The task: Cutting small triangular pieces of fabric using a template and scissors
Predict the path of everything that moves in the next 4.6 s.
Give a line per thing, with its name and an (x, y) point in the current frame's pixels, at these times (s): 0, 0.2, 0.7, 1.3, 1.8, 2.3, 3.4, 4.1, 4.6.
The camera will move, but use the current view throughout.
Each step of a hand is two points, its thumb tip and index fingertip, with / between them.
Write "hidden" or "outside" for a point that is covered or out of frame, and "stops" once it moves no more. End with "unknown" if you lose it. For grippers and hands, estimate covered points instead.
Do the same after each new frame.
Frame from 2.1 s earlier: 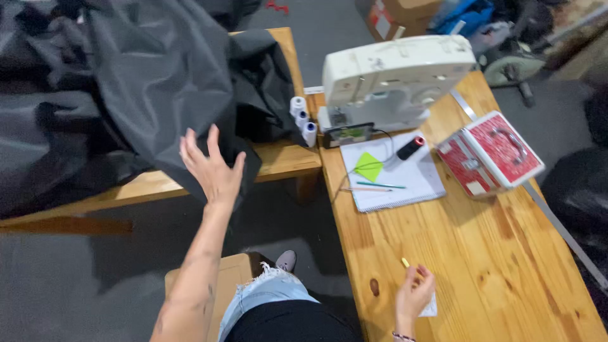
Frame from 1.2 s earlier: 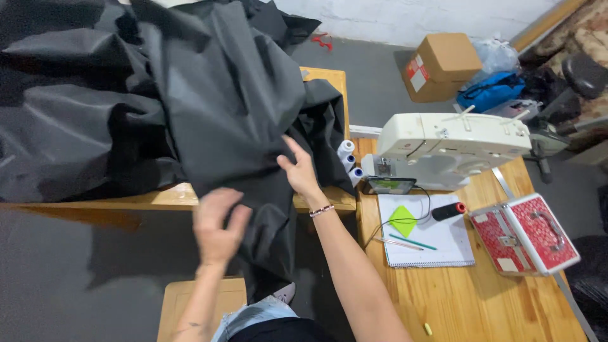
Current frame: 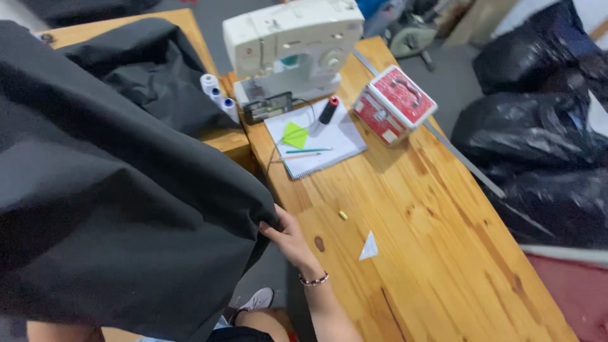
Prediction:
black sewn fabric piece: (123, 195) (107, 189) (182, 232) (185, 279) (213, 281) (226, 311) (254, 296) (147, 339) (205, 306)
left hand: (196, 213)/(193, 198) (198, 221)/(198, 206) (206, 235)/(215, 223) (190, 267)/(234, 251) (217, 329)/(253, 317) outside (211, 295)/(228, 264) outside (233, 259)/(242, 255)
right hand: (257, 223)/(255, 206) (249, 227)/(247, 213) (212, 302)/(260, 264) outside/(254, 331) (257, 331)/(277, 314) outside outside (303, 286)/(297, 251) (251, 276)/(250, 268)

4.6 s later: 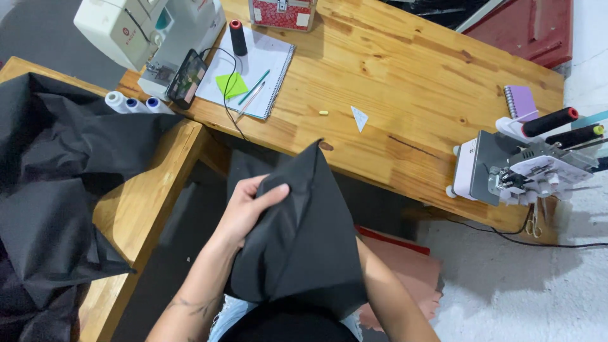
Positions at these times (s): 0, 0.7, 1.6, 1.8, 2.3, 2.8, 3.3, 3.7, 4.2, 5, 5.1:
black sewn fabric piece: (299, 233) (351, 161) (325, 100) (325, 104) (338, 90) (343, 110) (341, 121) (340, 116) stops
white triangular paper template: (359, 118) (359, 118) (359, 118) (359, 118) (361, 117) (364, 116) (366, 115) (377, 104) (384, 101) stops
small yellow chalk: (323, 112) (323, 112) hidden hidden hidden hidden hidden hidden (373, 138) hidden hidden
left hand: (287, 189)/(289, 184) (332, 148)/(323, 149) (329, 74)/(323, 76) (332, 76)/(328, 75) (341, 76)/(341, 75) (336, 100)/(329, 103) (328, 107)/(320, 104) (331, 106)/(327, 107) (312, 109)/(308, 116) (325, 111)/(328, 104) (336, 113)/(341, 104)
right hand: (301, 208)/(294, 206) (379, 155)/(376, 158) (324, 101)/(319, 98) (327, 108)/(325, 106) (348, 94)/(344, 91) (353, 105)/(352, 111) (364, 122)/(375, 114) (370, 108)/(383, 99) (355, 130)/(357, 134) (359, 122)/(364, 128) (358, 115)/(364, 120)

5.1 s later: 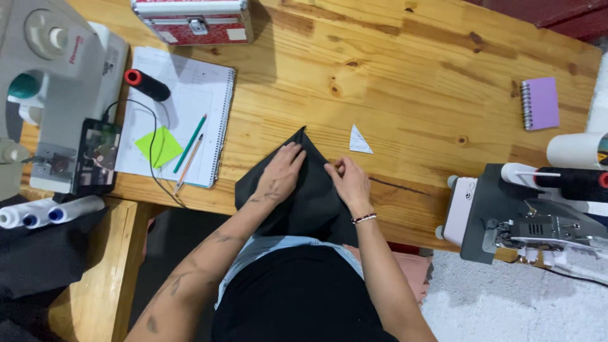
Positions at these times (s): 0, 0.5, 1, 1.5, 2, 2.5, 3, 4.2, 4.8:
white triangular paper template: (359, 142) (359, 142) (359, 142) (347, 138) (305, 144) (300, 144) (304, 138) stops
left hand: (299, 166)/(304, 152) (315, 185)/(308, 144) (317, 175)/(316, 133) (320, 163)/(316, 131) (289, 145)/(288, 136) (286, 144)/(282, 143) (296, 138)/(297, 135) stops
right hand: (326, 166)/(335, 167) (311, 163)/(310, 148) (319, 162)/(317, 145) (347, 146)/(352, 144) (301, 149)/(308, 152) (300, 149)/(304, 150) (305, 145)/(314, 147) (311, 148)/(310, 138) (311, 152)/(305, 144)

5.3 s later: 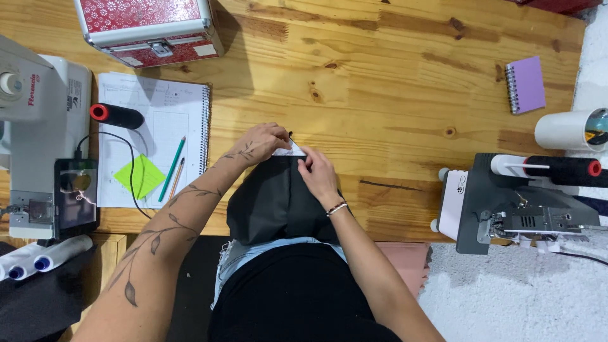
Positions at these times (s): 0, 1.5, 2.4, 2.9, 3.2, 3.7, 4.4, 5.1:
black sewn fabric piece: (283, 199) (283, 199) (283, 199) (283, 199) (283, 199) (283, 199) (283, 199) (296, 210)
white triangular paper template: (292, 149) (283, 148) (288, 149) (287, 147) (291, 150) (292, 150) (278, 125) (273, 123)
small yellow chalk: hidden (281, 157) (298, 146) (285, 156) (291, 155) (299, 155) (337, 152) (338, 187)
left hand: (281, 145)/(286, 151) (278, 145)/(274, 147) (280, 145)/(283, 146) (283, 145)/(287, 154) (283, 145)/(281, 151) (281, 144)/(284, 150) (263, 123)/(270, 115) (280, 196)/(270, 194)
right hand: (301, 162)/(300, 149) (284, 164)/(285, 156) (299, 150)/(309, 145) (285, 161)/(291, 155) (293, 161)/(301, 154) (299, 161)/(308, 153) (341, 148)/(338, 144) (313, 185)/(314, 182)

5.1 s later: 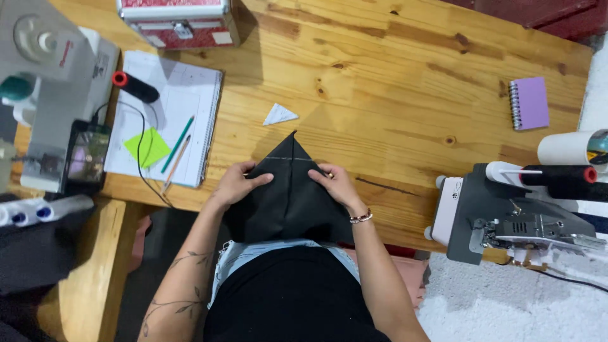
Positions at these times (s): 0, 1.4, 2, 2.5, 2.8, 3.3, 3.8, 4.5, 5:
black sewn fabric piece: (288, 198) (333, 226) (301, 213) (312, 199) (319, 189) (327, 188) (341, 194) (312, 177) (324, 180)
small yellow chalk: (330, 175) hidden hidden (382, 220) (396, 203) (416, 179) stops
metal scissors: hidden (523, 260) (523, 260) (523, 260) (523, 260) (523, 260) (519, 254) (514, 246) (515, 263)
left hand: (274, 179)/(264, 177) (326, 209)/(314, 191) (253, 233)/(225, 204) (280, 168)/(273, 157) (282, 177)/(283, 166) (330, 157)/(323, 137) (345, 140)/(338, 124) (301, 128)/(301, 117) (318, 132)/(319, 122)
right hand: (307, 174)/(309, 171) (305, 258)/(344, 244) (301, 254)/(315, 265) (372, 206)/(371, 205) (397, 182)/(395, 180) (354, 162)/(361, 143) (426, 171)/(425, 167) (516, 255)/(517, 255) (503, 274)/(504, 275)

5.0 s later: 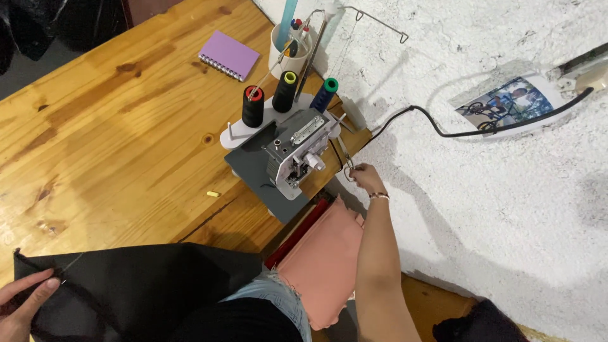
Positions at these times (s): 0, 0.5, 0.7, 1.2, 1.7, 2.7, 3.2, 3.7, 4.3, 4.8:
black sewn fabric piece: (133, 290) (138, 308) (124, 315) outside outside outside outside outside outside outside
metal scissors: (347, 161) (376, 202) (295, 209) (110, 282) (115, 260) (108, 254) (98, 261) (86, 274) (84, 281) (88, 275)
left hand: (55, 280)/(49, 270) (72, 293)/(64, 271) (73, 303)/(61, 278) outside/(18, 329) outside (34, 336)/(10, 313) (32, 336)/(6, 312) (25, 341)/outside outside outside
right hand: (350, 175)/(352, 174) (369, 211)/(361, 210) (296, 223)/(283, 224) (146, 271)/(160, 260) (155, 265)/(149, 235) (144, 255)/(142, 229) (135, 265)/(132, 235) (124, 277)/(119, 245) (121, 286)/(115, 251) (122, 283)/(122, 251)

